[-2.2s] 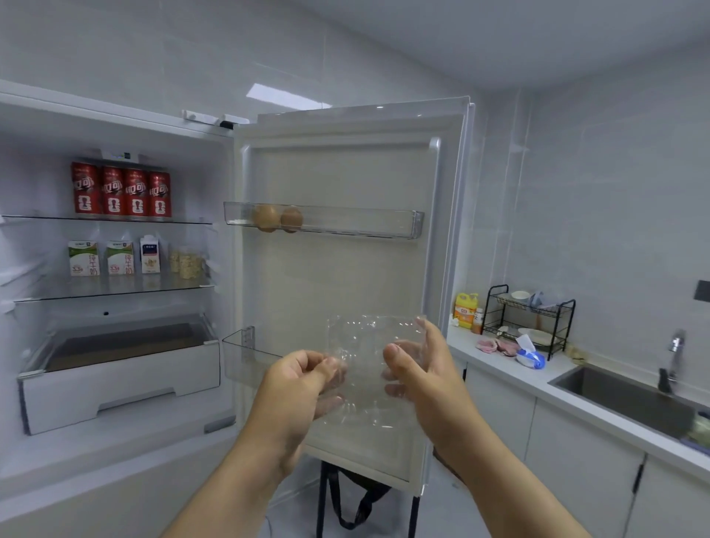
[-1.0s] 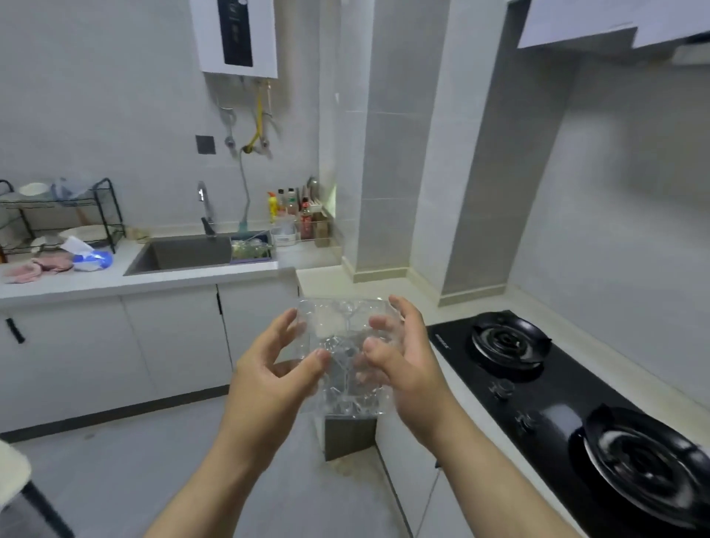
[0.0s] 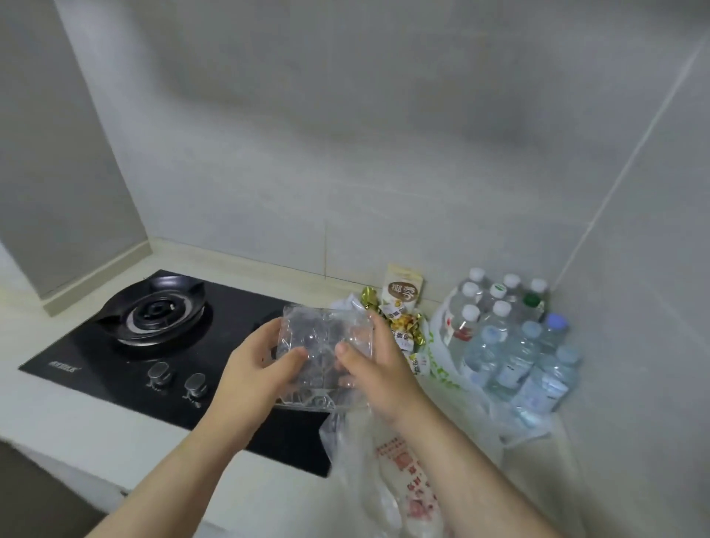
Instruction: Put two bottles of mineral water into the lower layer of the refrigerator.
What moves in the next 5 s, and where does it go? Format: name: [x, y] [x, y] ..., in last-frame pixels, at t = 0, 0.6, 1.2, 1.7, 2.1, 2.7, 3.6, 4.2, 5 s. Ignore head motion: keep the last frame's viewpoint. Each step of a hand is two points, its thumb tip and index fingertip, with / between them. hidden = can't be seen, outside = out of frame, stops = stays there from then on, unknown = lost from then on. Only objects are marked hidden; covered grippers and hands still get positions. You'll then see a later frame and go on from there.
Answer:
clear plastic egg carton: [324, 357] [374, 325] [418, 401] [420, 423] [423, 424] [444, 413] hidden hidden hidden
red-label water bottle with white cap: [468, 297] [468, 297] [468, 297] [468, 297] [468, 297] [468, 297] [468, 297] [470, 296] [485, 262]
red-label water bottle with white cap: [507, 297] [507, 297] [507, 297] [507, 297] [507, 297] [507, 297] [507, 297] [504, 296] [524, 253]
left hand: [304, 351]/[309, 321] [367, 325]/[365, 321] [411, 397]/[399, 396] [410, 420]/[399, 413] [408, 424]/[399, 414] [430, 322]/[429, 326] [478, 269]/[474, 260] [481, 285]/[485, 277] [496, 232]/[500, 223]
right hand: [330, 342]/[362, 299] [394, 327]/[418, 306] [433, 406]/[453, 394] [430, 420]/[451, 412] [430, 421]/[451, 412] [486, 345]/[483, 351] [518, 274]/[514, 269] [507, 285]/[511, 278] [538, 229]/[536, 212]

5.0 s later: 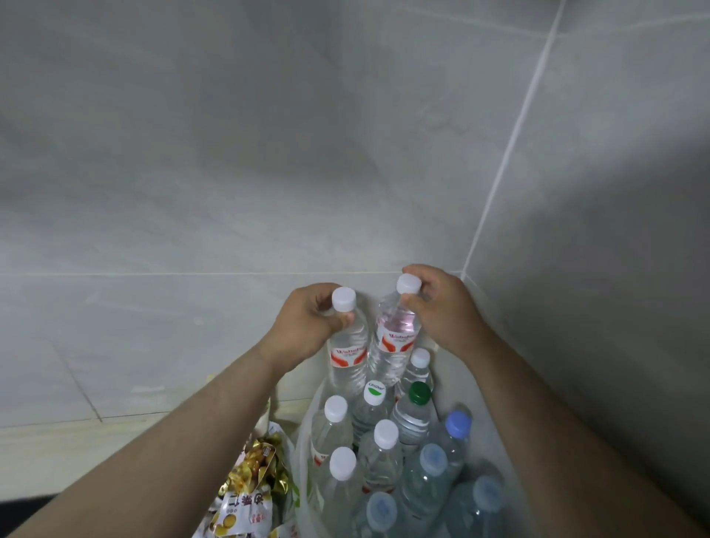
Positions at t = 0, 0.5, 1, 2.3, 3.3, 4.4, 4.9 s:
red-label water bottle with white cap: [347, 352] [329, 329] [313, 489] hidden hidden hidden hidden
red-label water bottle with white cap: [396, 335] [420, 326] outside hidden hidden hidden hidden
left hand: [351, 316]/[354, 301] [332, 239]/[334, 236] [336, 307]/[354, 302] unknown
right hand: [406, 300]/[398, 274] [437, 230]/[443, 192] [610, 371]/[666, 287] unknown

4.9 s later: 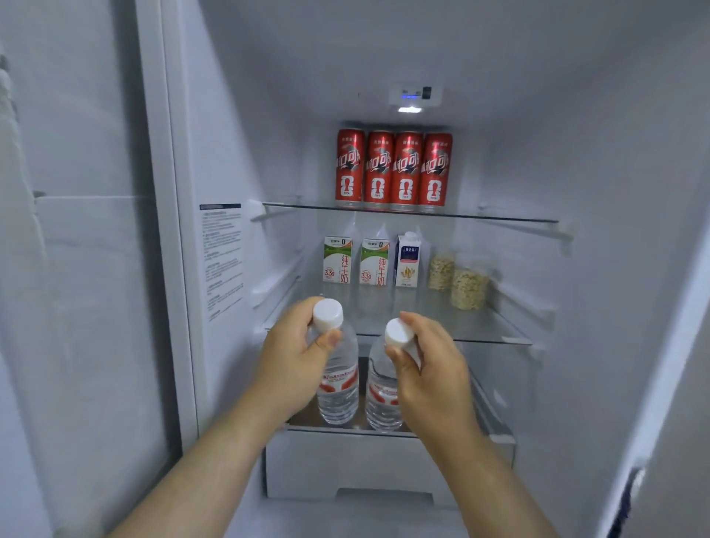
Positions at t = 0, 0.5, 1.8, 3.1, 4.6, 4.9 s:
red-label water bottle with white cap: [337, 372] [335, 384] [331, 402] [324, 389] [306, 355] [305, 353]
red-label water bottle with white cap: [387, 383] [385, 386] [372, 406] [360, 390] [335, 357] [335, 356]
left hand: [337, 328]/[339, 306] [335, 355]/[336, 337] [325, 472]/[341, 441] [327, 433]/[321, 378] [299, 389]/[297, 347] [296, 378]/[295, 352]
right hand: [388, 350]/[391, 317] [390, 362]/[395, 331] [363, 469]/[365, 440] [357, 446]/[364, 385] [324, 391]/[330, 352] [324, 389]/[333, 348]

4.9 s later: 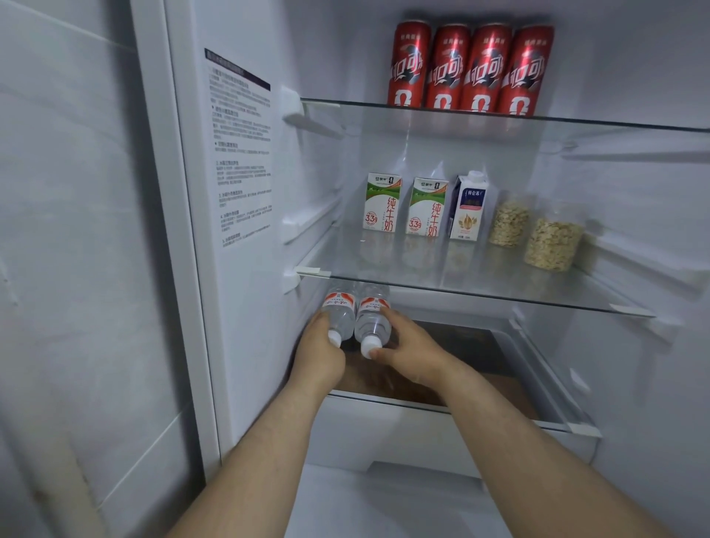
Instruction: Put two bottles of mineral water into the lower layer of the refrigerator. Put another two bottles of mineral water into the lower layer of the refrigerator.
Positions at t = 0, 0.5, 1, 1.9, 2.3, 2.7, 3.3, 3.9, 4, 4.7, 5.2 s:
left hand: [330, 336]/[330, 305] [331, 337]/[330, 299] [358, 341]/[360, 307] [392, 429]/[390, 381] [399, 529]/[398, 439] outside unknown
right hand: [363, 350]/[374, 305] [358, 351]/[368, 308] [419, 345]/[415, 311] [493, 448]/[489, 404] outside/[578, 494] unknown

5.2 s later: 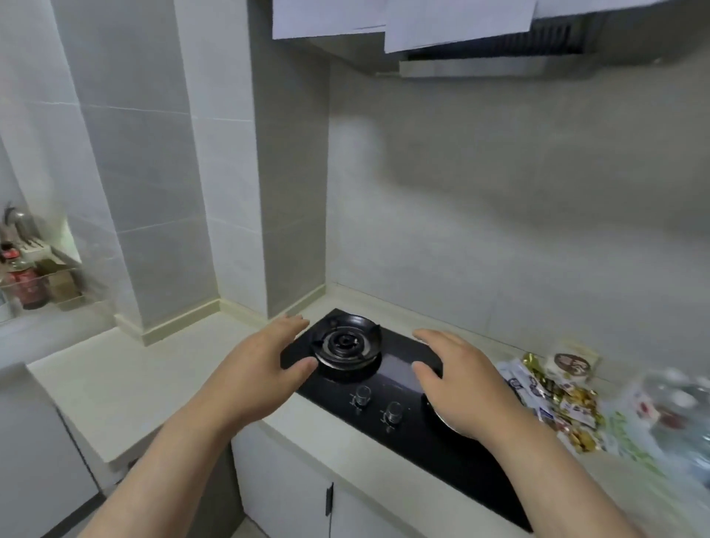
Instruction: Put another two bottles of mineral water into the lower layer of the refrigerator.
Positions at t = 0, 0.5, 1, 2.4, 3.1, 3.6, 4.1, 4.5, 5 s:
red-label water bottle with white cap: hidden [661, 397] [661, 397] [661, 397] [661, 397] [661, 397] [664, 396] [664, 394] [679, 372]
left hand: [314, 354]/[308, 308] [503, 369]/[499, 322] [632, 378]/[625, 336] [662, 365]/[662, 349] [672, 371]/[670, 356] [681, 387]/[685, 383] [682, 391]/[688, 384] [677, 388]/[682, 384] [687, 360]/[700, 351]
right hand: [416, 357]/[410, 323] [653, 424]/[648, 383] outside outside outside outside outside outside outside

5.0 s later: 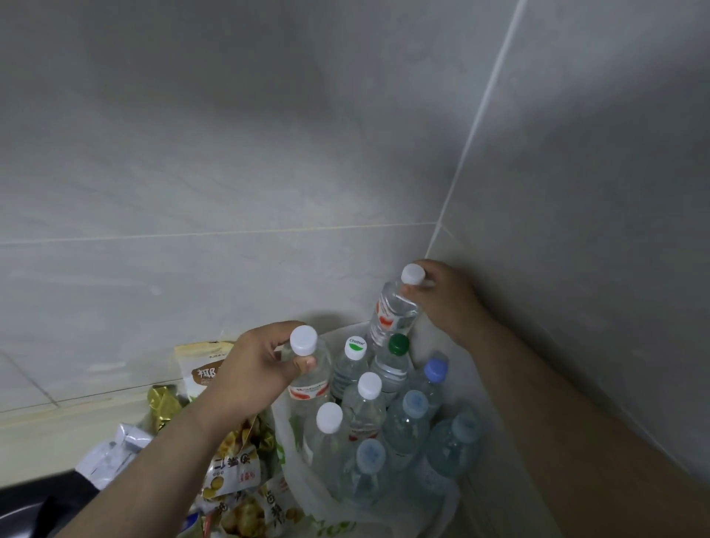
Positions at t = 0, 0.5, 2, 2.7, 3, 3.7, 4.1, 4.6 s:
red-label water bottle with white cap: [395, 311] [431, 280] hidden hidden hidden hidden hidden hidden
left hand: [312, 357]/[322, 340] [310, 326]/[320, 309] unknown
right hand: [402, 291]/[405, 283] [453, 232]/[456, 220] unknown

